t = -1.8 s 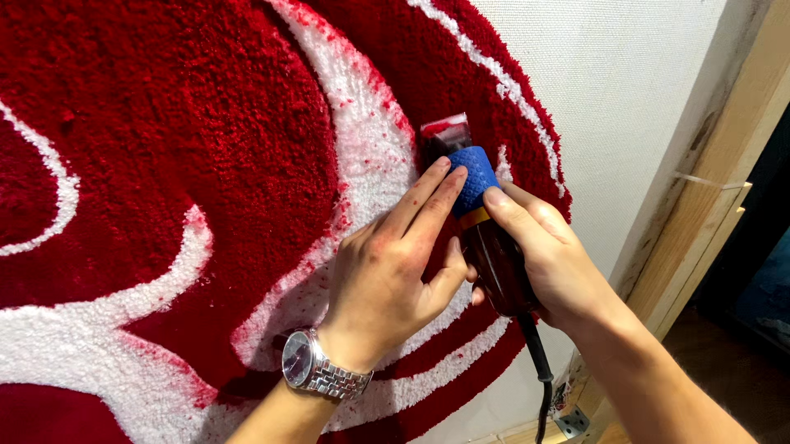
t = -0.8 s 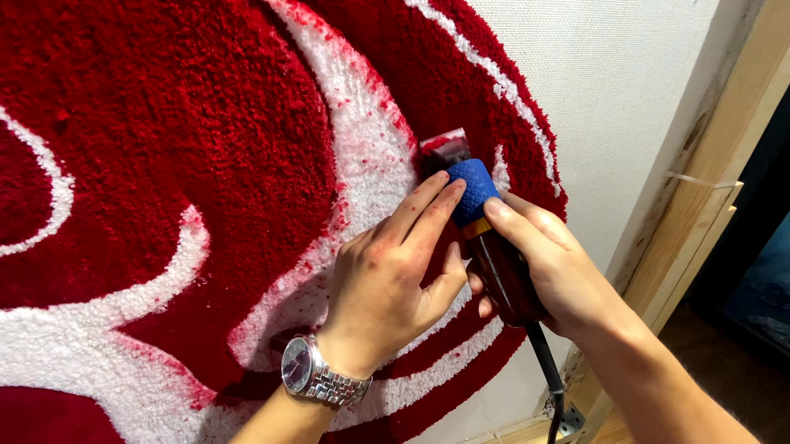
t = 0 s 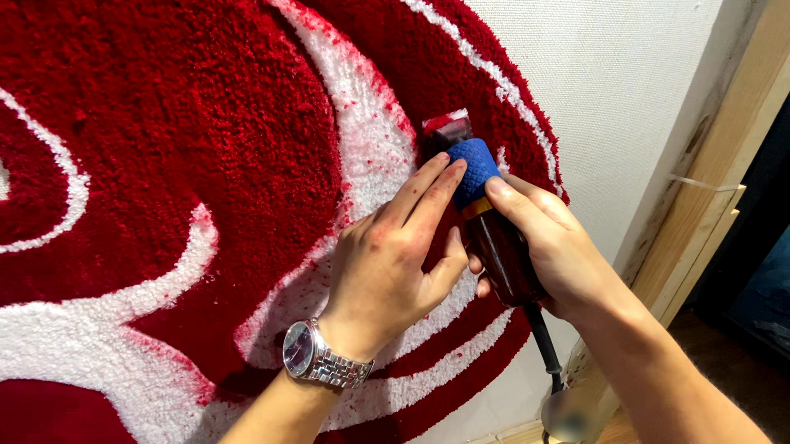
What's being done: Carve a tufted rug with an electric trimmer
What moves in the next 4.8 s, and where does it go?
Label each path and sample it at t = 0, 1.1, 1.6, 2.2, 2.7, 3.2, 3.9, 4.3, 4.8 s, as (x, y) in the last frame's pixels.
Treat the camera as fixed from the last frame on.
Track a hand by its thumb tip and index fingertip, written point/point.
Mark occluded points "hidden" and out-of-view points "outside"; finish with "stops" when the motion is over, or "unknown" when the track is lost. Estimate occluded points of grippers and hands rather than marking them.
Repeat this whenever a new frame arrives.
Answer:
corded electric trimmer with blue grip: (485, 215) (486, 219) (484, 209) (481, 191) (514, 214) (516, 199) (567, 248) (576, 253) (583, 282)
left hand: (457, 235)/(462, 166) (456, 236)/(464, 170) (456, 226)/(460, 157) (456, 214)/(458, 137) (484, 233)/(492, 169) (483, 223)/(491, 154) (518, 275)/(536, 212) (530, 281)/(546, 219) (536, 312)/(557, 253)
right hand: (488, 184)/(464, 200) (490, 189)/(470, 210) (486, 177)/(467, 203) (486, 157)/(468, 182) (520, 185)/(501, 208) (517, 169)/(503, 193) (565, 219)/(540, 234) (572, 226)/(548, 238) (578, 254)/(550, 260)

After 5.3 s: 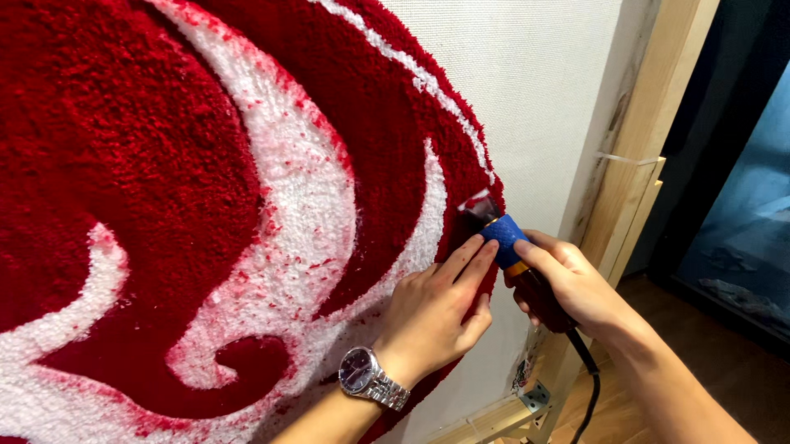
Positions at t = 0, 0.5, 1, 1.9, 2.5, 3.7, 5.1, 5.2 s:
corded electric trimmer with blue grip: (520, 269) (517, 263) (519, 277) (512, 263) (512, 255) (511, 231) (505, 203) (504, 201)
left hand: (482, 303)/(496, 243) (476, 297)/(489, 237) (480, 309)/(492, 253) (473, 292)/(485, 237) (472, 284)/(484, 228) (472, 264)/(480, 205) (462, 242)/(468, 179) (462, 240)/(468, 177)
right hand: (516, 242)/(495, 253) (512, 236)/(495, 250) (512, 251)/(496, 264) (508, 235)/(491, 249) (507, 227)/(491, 239) (507, 201)/(491, 221) (499, 169)/(485, 195) (499, 167)/(487, 196)

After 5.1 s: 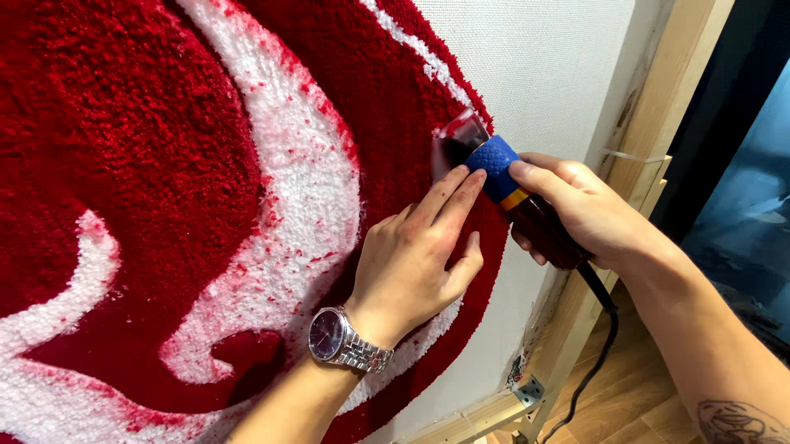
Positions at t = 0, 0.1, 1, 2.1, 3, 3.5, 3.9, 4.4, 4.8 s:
corded electric trimmer with blue grip: (518, 199) (518, 197) (518, 191) (524, 185) (542, 194) (577, 135) (572, 133) (569, 131) (565, 129)
left hand: (472, 239)/(482, 173) (472, 236)/(482, 171) (473, 233)/(481, 166) (474, 228)/(482, 160) (482, 244)/(489, 176) (503, 225)/(524, 146) (501, 235)/(517, 144) (504, 235)/(514, 142) (498, 234)/(510, 139)
right hand: (512, 164)/(495, 191) (512, 162)/(498, 192) (512, 155)/(499, 187) (512, 147)/(520, 189) (508, 205)/(509, 171) (551, 166)/(528, 124) (548, 162)/(521, 126) (542, 160)/(518, 127) (541, 159)/(510, 127)

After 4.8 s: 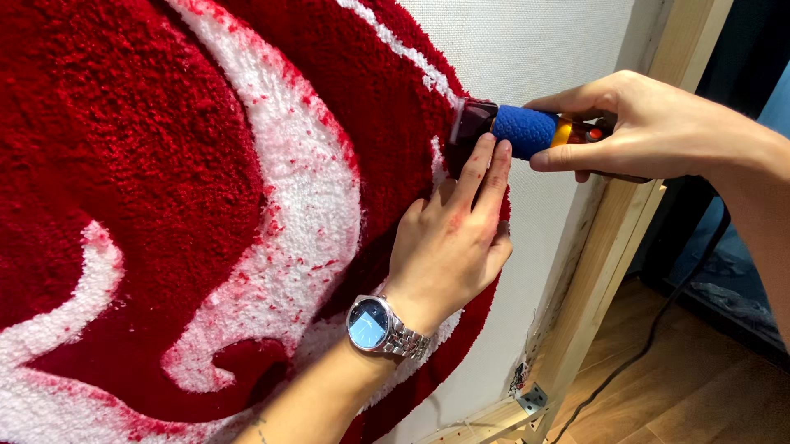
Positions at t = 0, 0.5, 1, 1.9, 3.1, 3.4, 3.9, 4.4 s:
corded electric trimmer with blue grip: (559, 134) (567, 153) (490, 232) (424, 196) (443, 183) (449, 193) (446, 211) (448, 197)
left hand: (496, 237)/(505, 144) (503, 232)/(518, 158) (474, 237)/(477, 180) (406, 185)/(436, 146) (426, 169)/(449, 132) (430, 187)/(450, 147) (418, 206)/(431, 167) (422, 195)/(432, 152)
right hand: (535, 164)/(506, 132) (539, 184)/(521, 144) (486, 215)/(476, 214) (438, 170)/(421, 205) (454, 158)/(436, 188) (453, 169)/(460, 206) (446, 185)/(437, 205) (447, 171)/(439, 192)

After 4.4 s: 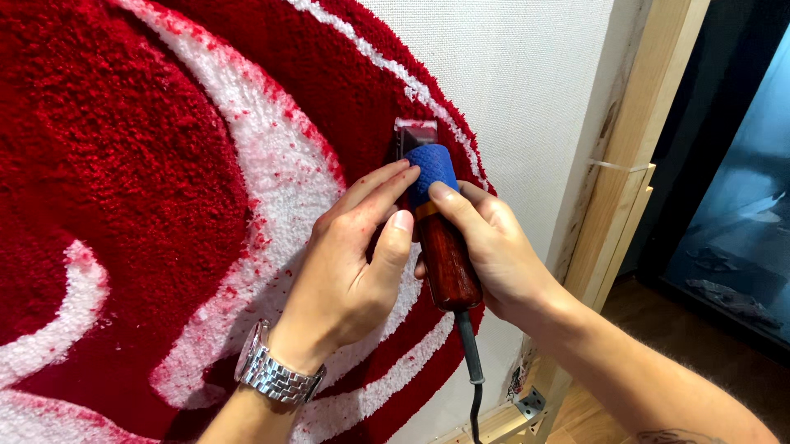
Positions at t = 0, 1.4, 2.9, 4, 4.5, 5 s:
corded electric trimmer with blue grip: (436, 213) (438, 206) (511, 197) (504, 172) (493, 166) (476, 160)
left hand: (406, 216)/(418, 169) (402, 210)/(416, 165) (480, 249)/(474, 178) (470, 238)/(458, 157) (461, 232)/(448, 153) (441, 231)/(429, 149)
right hand: (434, 186)/(427, 207) (434, 176)/(432, 205) (490, 181)/(500, 210) (480, 164)/(471, 178) (470, 157)/(476, 178) (451, 152)/(476, 174)

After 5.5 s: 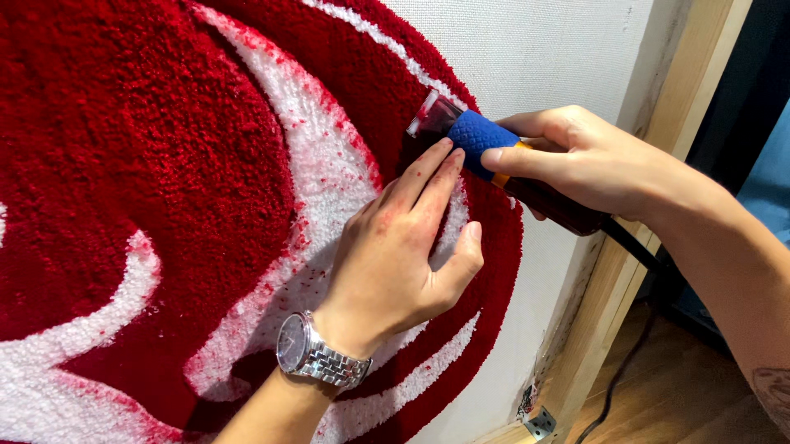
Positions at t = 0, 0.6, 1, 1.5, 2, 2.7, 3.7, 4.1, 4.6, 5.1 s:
corded electric trimmer with blue grip: (507, 166) (515, 172) (508, 170) (497, 163) (500, 162) (501, 168) (480, 151) (474, 148) (463, 143) (452, 137)
left hand: (474, 232)/(462, 153) (480, 236)/(469, 159) (475, 234)/(464, 155) (462, 228)/(448, 148) (463, 230)/(450, 147) (465, 232)/(453, 154) (443, 219)/(427, 136) (438, 216)/(420, 133) (424, 214)/(404, 128) (412, 216)/(392, 122)
right hand: (485, 159)/(500, 180) (489, 163)/(522, 188) (485, 159)/(523, 183) (471, 152)/(503, 180) (474, 152)/(502, 179) (473, 158)/(514, 183) (455, 141)/(494, 169) (450, 138)/(489, 164) (435, 131)/(467, 161) (423, 129)/(461, 157)

